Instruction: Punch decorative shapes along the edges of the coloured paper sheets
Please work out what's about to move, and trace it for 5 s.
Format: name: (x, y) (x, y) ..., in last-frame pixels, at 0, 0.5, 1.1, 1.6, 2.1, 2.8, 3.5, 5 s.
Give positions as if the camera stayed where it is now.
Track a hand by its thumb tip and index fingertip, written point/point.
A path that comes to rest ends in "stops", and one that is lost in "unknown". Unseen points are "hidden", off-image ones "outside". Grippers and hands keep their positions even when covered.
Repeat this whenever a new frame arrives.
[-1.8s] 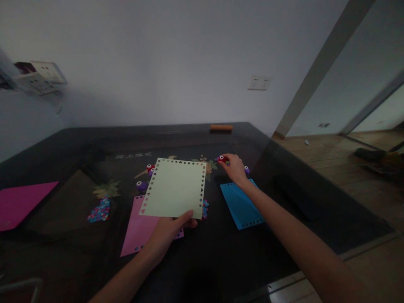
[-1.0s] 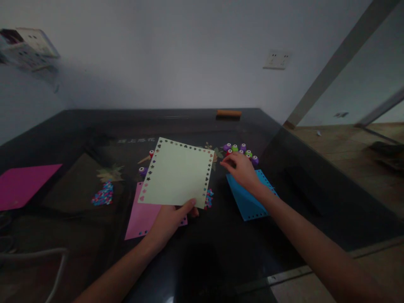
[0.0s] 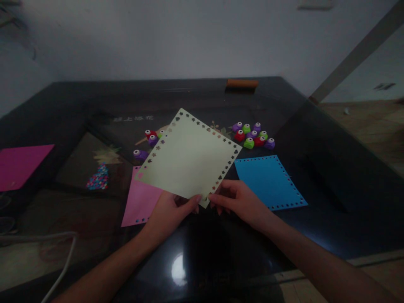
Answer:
pale green paper sheet: (189, 157) (200, 169) (202, 165) (204, 167) (205, 168) (206, 168) (207, 167) (221, 163)
left hand: (203, 196)/(198, 204) (188, 180)/(181, 202) (199, 193)/(198, 198) (198, 196)/(197, 200) (198, 197)/(197, 201) (198, 198)/(198, 203) (195, 193)/(195, 197) (199, 195)/(203, 193)
right hand: (205, 199)/(211, 201) (209, 186)/(214, 193) (202, 191)/(206, 198) (201, 193)/(207, 200) (201, 195)/(207, 200) (202, 195)/(207, 198) (206, 186)/(210, 193) (222, 174)/(222, 176)

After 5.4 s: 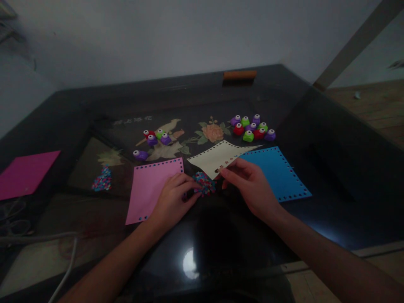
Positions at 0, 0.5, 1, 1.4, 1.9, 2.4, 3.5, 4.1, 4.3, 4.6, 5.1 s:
pale green paper sheet: (218, 157) (208, 168) (200, 159) (203, 162) (207, 149) (208, 150) (293, 135) (273, 173) stops
left hand: (199, 191)/(202, 190) (185, 170)/(194, 165) (183, 171)/(186, 164) (187, 174)/(192, 170) (196, 183)/(195, 191) (197, 182)/(195, 190) (248, 220)/(252, 218) (244, 199)/(255, 192) (241, 199)/(251, 188) (241, 200)/(252, 183) (242, 200)/(252, 184)
right hand: (219, 170)/(219, 172) (204, 192)/(204, 192) (219, 174)/(216, 163) (229, 161)/(228, 160) (234, 154)/(234, 152) (236, 151)/(237, 149) (320, 147)/(322, 141) (299, 170)/(299, 163) (297, 171)/(297, 164) stops

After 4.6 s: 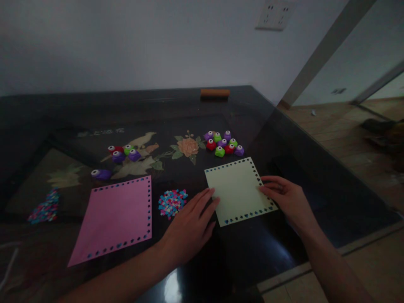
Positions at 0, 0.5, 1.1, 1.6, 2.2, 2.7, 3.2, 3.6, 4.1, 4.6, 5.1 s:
left hand: (209, 220)/(219, 202) (210, 221)/(220, 202) (210, 221)/(220, 203) (211, 221)/(220, 202) (210, 221)/(221, 203) (210, 221)/(221, 202) (201, 222)/(216, 212) (98, 191)/(111, 183) (105, 200)/(109, 185) (114, 208)/(111, 184) (112, 207)/(106, 188)
right hand: (258, 188)/(259, 180) (257, 188)/(258, 180) (257, 188)/(258, 180) (263, 184)/(264, 176) (260, 186)/(259, 180) (261, 185)/(260, 180) (263, 182)/(261, 178) (249, 181)/(246, 176) (163, 190)/(159, 183) (145, 196)/(144, 175) (144, 196)/(143, 180)

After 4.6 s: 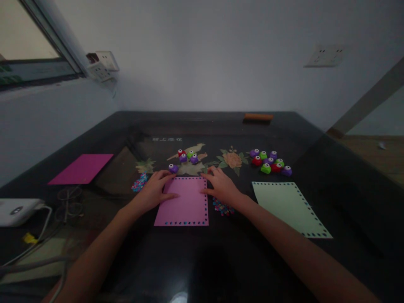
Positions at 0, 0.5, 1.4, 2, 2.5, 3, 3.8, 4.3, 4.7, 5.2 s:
light pink paper sheet: (184, 200) (185, 199) (183, 193) (197, 183) (236, 187) (247, 178) (249, 178) stops
left hand: (178, 194)/(177, 176) (178, 193)/(176, 178) (171, 175)/(165, 171) (178, 179)/(178, 184) (214, 193)/(210, 202) (225, 187)/(223, 195) (223, 180)/(219, 192) (192, 156)/(191, 163) (182, 154)/(185, 150) (175, 155)/(178, 155)
right hand: (201, 191)/(201, 175) (202, 191)/(201, 178) (197, 192)/(193, 187) (211, 183)/(210, 180) (249, 188)/(243, 182) (251, 193)/(248, 191) (252, 192)/(247, 188) (253, 190)/(249, 188) stops

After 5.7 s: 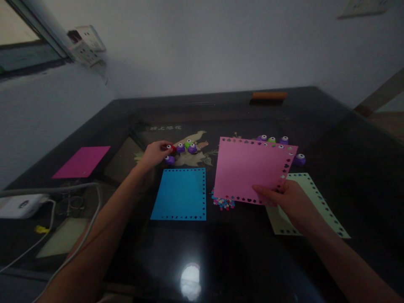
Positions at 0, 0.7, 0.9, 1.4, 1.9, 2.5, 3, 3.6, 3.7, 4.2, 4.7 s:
light pink paper sheet: (253, 171) (254, 169) (257, 165) (259, 162) (260, 161) (279, 151) (281, 151) (279, 153) (277, 152) (270, 157) (268, 160)
red craft punch: (170, 149) (178, 139) (192, 146) (207, 164) (217, 176) (224, 179) (229, 180) (228, 182) (228, 180) (225, 177) (224, 177)
left hand: (173, 149)/(173, 146) (180, 140)/(180, 135) (194, 147)/(196, 140) (214, 170)/(213, 158) (224, 185)/(224, 175) (229, 182)/(222, 177) (234, 188)/(232, 179) (234, 188)/(230, 177) (233, 187)/(230, 177) (230, 181)/(230, 175) (228, 179)/(229, 174)
right hand: (252, 186)/(253, 188) (254, 185)/(254, 185) (256, 183)/(256, 182) (259, 181)/(264, 186) (262, 180)/(261, 176) (272, 173)/(272, 168) (269, 177)/(268, 176) (267, 178)/(268, 179) (266, 178)/(266, 179) (261, 181)/(260, 179) (260, 181)/(259, 176)

